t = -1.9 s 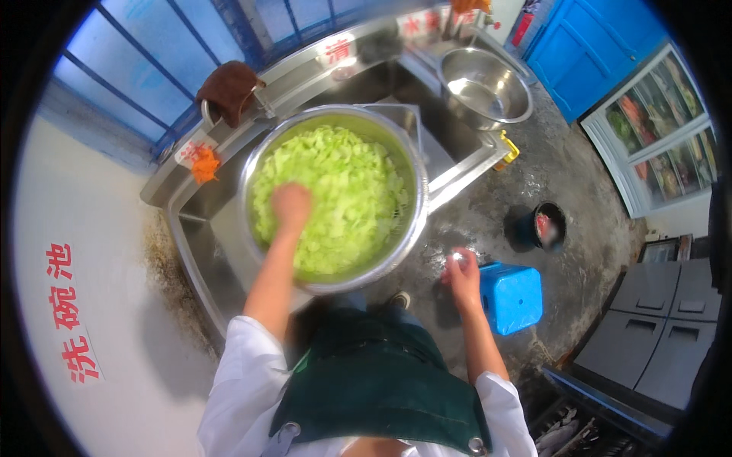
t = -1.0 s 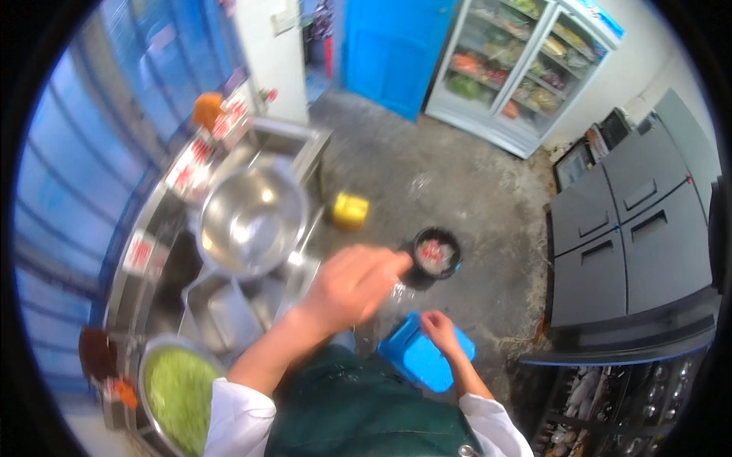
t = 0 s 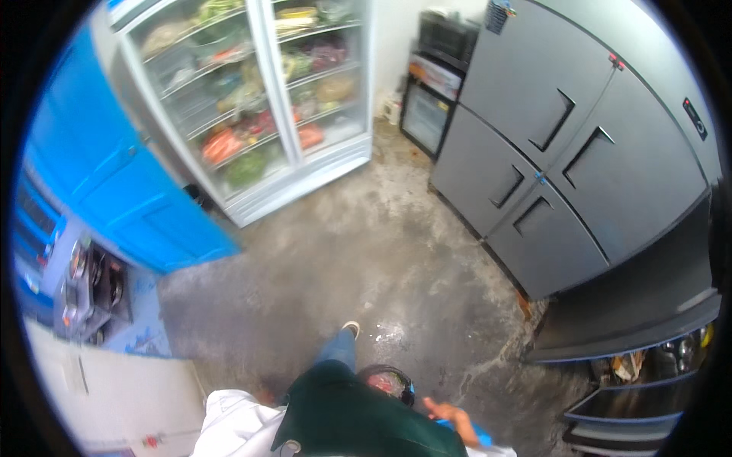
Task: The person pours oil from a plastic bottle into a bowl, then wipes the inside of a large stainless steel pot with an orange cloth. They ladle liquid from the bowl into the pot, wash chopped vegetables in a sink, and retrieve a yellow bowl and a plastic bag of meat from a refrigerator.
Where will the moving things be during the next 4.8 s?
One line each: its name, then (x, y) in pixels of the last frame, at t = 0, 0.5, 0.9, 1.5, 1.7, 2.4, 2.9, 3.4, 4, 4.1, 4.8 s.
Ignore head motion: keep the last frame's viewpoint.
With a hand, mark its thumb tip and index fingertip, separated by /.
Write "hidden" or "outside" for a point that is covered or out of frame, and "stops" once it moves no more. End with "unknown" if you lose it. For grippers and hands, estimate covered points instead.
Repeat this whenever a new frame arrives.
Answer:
gray lower refrigerator door: (544, 242) (544, 242) (547, 246) (548, 327) (547, 331) (558, 317) stops
gray lower refrigerator door: (483, 171) (483, 171) (483, 171) (476, 167) (461, 167) (391, 168) (404, 161) stops
left hand: (272, 391)/(267, 388) (312, 261)/(306, 263) (413, 215)/(407, 222) (512, 201)/(508, 190) (482, 217)/(478, 212) (361, 188)/(353, 186) (459, 219)/(458, 216) (458, 220)/(463, 213) (454, 217)/(459, 208) (460, 215)/(462, 207) (475, 203)/(476, 198)
right hand: (425, 405)/(427, 415) (474, 304)/(483, 298) (527, 208)/(535, 211) (512, 346)/(509, 358) (528, 360)/(524, 371) (487, 272)/(486, 274) (486, 216)/(485, 220) (492, 203)/(491, 204) (491, 212)/(488, 214) (490, 212)/(488, 215) (491, 206)/(488, 209)

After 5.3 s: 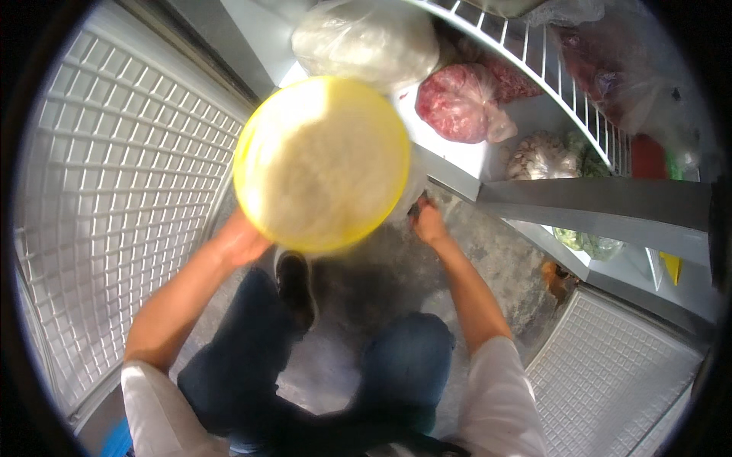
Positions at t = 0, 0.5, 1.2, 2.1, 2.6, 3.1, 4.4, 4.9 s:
gray lower refrigerator door: (114, 206) (114, 206) (114, 206) (114, 206) (114, 206) (114, 206) (114, 206) (60, 252)
yellow bowl of pale food: (321, 163) (256, 290) hidden outside outside hidden hidden hidden
yellow bowl of red food: hidden hidden outside (317, 426) (320, 427) outside hidden hidden
plastic bag of red meat: (460, 103) (460, 103) (460, 103) (468, 105) (463, 181) hidden hidden hidden
clear plastic wrap: (321, 163) (262, 281) hidden outside outside outside hidden hidden
left hand: (284, 195)/(295, 183) (234, 320)/(246, 292) unknown
right hand: (411, 211)/(415, 195) (417, 323)/(418, 322) outside (493, 113)/(493, 118) (524, 203)/(514, 225) unknown

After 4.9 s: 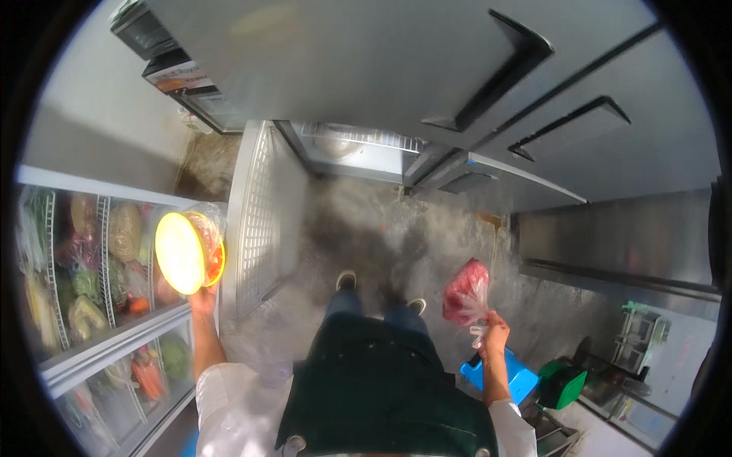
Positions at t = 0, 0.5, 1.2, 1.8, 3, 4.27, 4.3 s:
gray lower refrigerator door: (265, 217) (355, 199) (355, 199) hidden hidden hidden hidden
yellow bowl of pale food: (181, 252) (297, 244) (585, 313) (628, 311) (655, 309) (651, 318) (651, 318)
yellow bowl of red food: (210, 251) (331, 259) (579, 337) hidden hidden hidden hidden
plastic bag of red meat: (467, 295) (505, 355) (569, 382) (598, 369) (646, 343) (657, 348) (657, 348)
clear plastic wrap: (181, 252) (297, 244) (585, 313) (628, 311) (655, 309) (651, 318) (651, 318)
left hand: (192, 270)/(199, 261) (297, 270)/(300, 260) (588, 305)/(583, 304) (628, 309)/(625, 308) (657, 305)/(655, 304) (652, 322)/(650, 318) (651, 322)/(649, 318)
right hand: (493, 311)/(486, 318) (499, 362)/(495, 364) (543, 395)/(540, 393) (583, 376)/(581, 374) (643, 351)/(643, 349) (646, 326)/(645, 324) (648, 320)/(647, 318)

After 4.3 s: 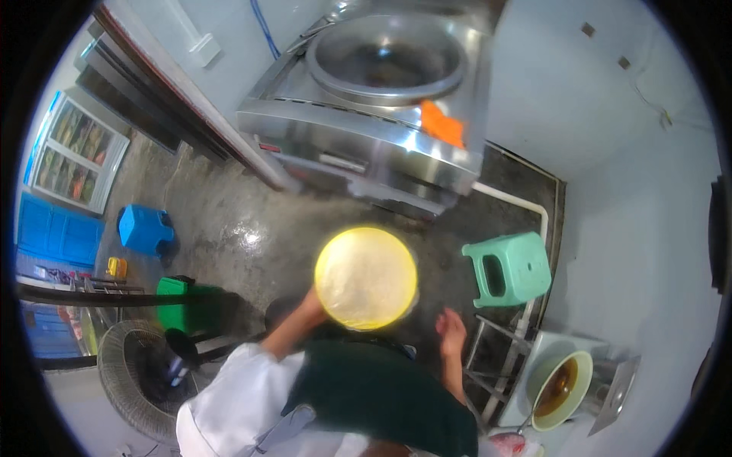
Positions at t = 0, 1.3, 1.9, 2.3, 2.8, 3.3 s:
yellow bowl of pale food: (366, 276) (397, 145) (412, 181) (408, 202) (385, 161) (347, 140)
yellow bowl of red food: hidden (388, 193) (399, 229) (390, 250) (345, 183) hidden
clear plastic wrap: (366, 276) (401, 152) (399, 175) (411, 175) (366, 141) (324, 128)
left hand: (344, 280)/(351, 271) (362, 160)/(375, 162) (376, 188)/(386, 188) (368, 206)/(379, 205) (351, 178)/(359, 166) (317, 156)/(324, 152)
right hand: (450, 320)/(447, 314) (383, 201)/(378, 193) (424, 158)/(429, 160) (442, 118)/(447, 118) (327, 187)/(349, 152) (296, 174)/(306, 165)

